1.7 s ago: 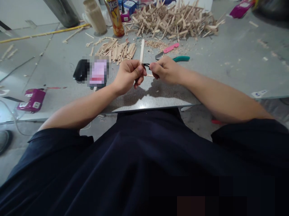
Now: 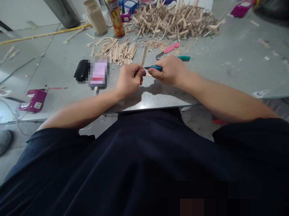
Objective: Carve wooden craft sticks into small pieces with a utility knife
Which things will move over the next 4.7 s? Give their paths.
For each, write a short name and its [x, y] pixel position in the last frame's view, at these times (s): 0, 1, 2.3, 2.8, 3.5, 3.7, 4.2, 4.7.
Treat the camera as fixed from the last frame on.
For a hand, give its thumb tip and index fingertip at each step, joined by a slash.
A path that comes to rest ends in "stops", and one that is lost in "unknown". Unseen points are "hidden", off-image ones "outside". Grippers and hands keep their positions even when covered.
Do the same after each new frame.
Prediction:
blue utility knife: [159, 68] [162, 60] [161, 61] [162, 62] [162, 62] [163, 62] [162, 66] [161, 68]
wooden craft stick: [144, 61] [140, 55] [141, 55] [142, 54] [144, 53] [143, 53] [146, 58] [146, 61]
left hand: [144, 70]/[142, 79] [146, 60]/[144, 70] [145, 61]/[143, 70] [143, 60]/[145, 70] [141, 60]/[143, 71] [141, 60]/[143, 71] [144, 65]/[143, 76] [145, 68]/[143, 78]
right hand: [143, 71]/[160, 74] [144, 63]/[164, 64] [144, 65]/[157, 67] [147, 66]/[167, 66] [145, 67]/[167, 66] [146, 66]/[167, 66] [145, 71]/[164, 70] [145, 71]/[162, 73]

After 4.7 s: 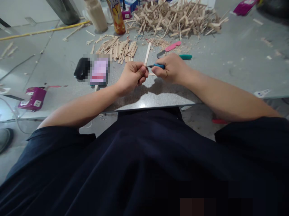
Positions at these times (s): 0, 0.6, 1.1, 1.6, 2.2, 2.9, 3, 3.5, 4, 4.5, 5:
blue utility knife: [162, 67] [162, 60] [163, 57] [163, 58] stops
wooden craft stick: [147, 59] [143, 51] [141, 51] [141, 50] [142, 53] [142, 51] [143, 51] [145, 53] [145, 51] stops
left hand: [146, 66]/[144, 76] [141, 59]/[142, 70] [140, 58]/[141, 67] [140, 58]/[142, 67] [140, 61]/[144, 70] [140, 59]/[144, 69] [141, 60]/[144, 69] [144, 62]/[145, 73] [145, 60]/[144, 70] [145, 55]/[145, 68] [147, 52]/[145, 70]
right hand: [146, 70]/[163, 71] [144, 64]/[158, 66] [145, 63]/[152, 58] [146, 63]/[164, 63] [144, 67]/[160, 65] [147, 63]/[160, 67] [146, 65]/[155, 68] [147, 66]/[162, 68] [150, 62]/[160, 71] [149, 62]/[163, 67] [148, 62]/[156, 71]

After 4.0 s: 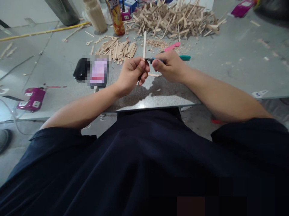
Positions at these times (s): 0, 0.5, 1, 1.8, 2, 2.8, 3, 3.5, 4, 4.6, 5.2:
blue utility knife: [162, 61] [163, 60] [163, 61] [164, 62] [164, 62] [162, 65] [163, 64] [167, 52] [161, 64] [159, 59] [162, 48]
wooden craft stick: [144, 52] [143, 50] [145, 51] [147, 52] [147, 52] [148, 55] [149, 55] [147, 52] [137, 50] [138, 47] [142, 48]
wooden craft stick: [152, 75] [152, 75] [152, 75] [152, 75] [152, 75] [152, 75] [152, 75] [152, 75] [148, 73] [151, 65] [150, 59]
left hand: [145, 61]/[144, 71] [144, 56]/[144, 69] [147, 53]/[145, 71] [149, 53]/[145, 71] [150, 54]/[145, 72] [153, 61]/[145, 76] [153, 60]/[146, 76] [149, 56]/[146, 70] [140, 52]/[138, 63] [138, 47]/[137, 60] [139, 56]/[143, 64]
right hand: [149, 62]/[160, 72] [148, 62]/[163, 67] [147, 62]/[155, 72] [148, 64]/[164, 66] [148, 64]/[166, 66] [144, 70]/[163, 70] [145, 68]/[161, 70] [155, 52]/[154, 61] [149, 72]/[154, 71] [153, 71]/[159, 69] [149, 66]/[157, 65]

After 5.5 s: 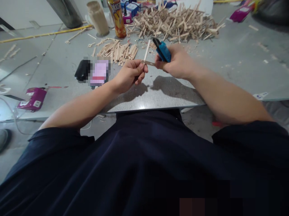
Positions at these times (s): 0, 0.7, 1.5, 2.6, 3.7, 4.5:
blue utility knife: [163, 51] [163, 55] [163, 51] [173, 42] [166, 49] [154, 70]
wooden craft stick: [146, 54] [148, 58] [149, 56] [139, 50] [147, 57] [145, 75]
wooden craft stick: [150, 63] [145, 65] [146, 63] [149, 57] [143, 64] [145, 75]
left hand: [144, 64]/[145, 72] [146, 67]/[145, 75] [145, 62]/[144, 74] [142, 56]/[140, 67] [147, 65]/[147, 76] [125, 57]/[125, 57]
right hand: [149, 69]/[157, 67] [153, 70]/[150, 68] [147, 67]/[155, 66] [154, 62]/[158, 59] [143, 71]/[153, 66] [149, 82]/[152, 75]

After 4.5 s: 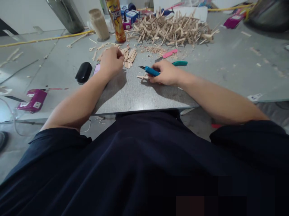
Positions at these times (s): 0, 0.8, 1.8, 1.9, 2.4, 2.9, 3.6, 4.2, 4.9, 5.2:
blue utility knife: [153, 72] [152, 73] [155, 68] [156, 66] [156, 67] [156, 58] [154, 67] [191, 70] [172, 95] [172, 96]
wooden craft stick: [144, 77] [143, 79] [148, 74] stops
wooden craft stick: [144, 77] [144, 78] [148, 74] stops
wooden craft stick: hidden hidden [130, 71] [130, 72] [142, 93] [144, 97] [141, 99] [147, 104] [145, 107] [144, 107]
left hand: [125, 60]/[125, 60] [130, 70]/[128, 71] [131, 74]/[126, 74] [129, 77]/[126, 75] [136, 94]/[135, 92] [138, 96]/[138, 97] [137, 113]/[140, 101] [138, 108]/[145, 106] [138, 110]/[144, 109] [137, 110]/[144, 109]
right hand: [148, 84]/[151, 77] [151, 83]/[153, 77] [153, 78]/[154, 73] [152, 77]/[154, 73] [153, 76]/[158, 72] [145, 59]/[152, 64] [144, 71]/[146, 46] [165, 64]/[162, 70] [153, 95]/[149, 96] [152, 96]/[149, 97]

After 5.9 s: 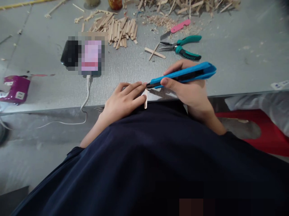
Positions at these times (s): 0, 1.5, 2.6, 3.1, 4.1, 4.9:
blue utility knife: [183, 76] [184, 82] stops
right hand: [159, 79]/[164, 77] [212, 53]/[190, 82] [203, 56]/[185, 85] [209, 52]/[187, 83] [205, 57]/[185, 86] [205, 56]/[186, 85]

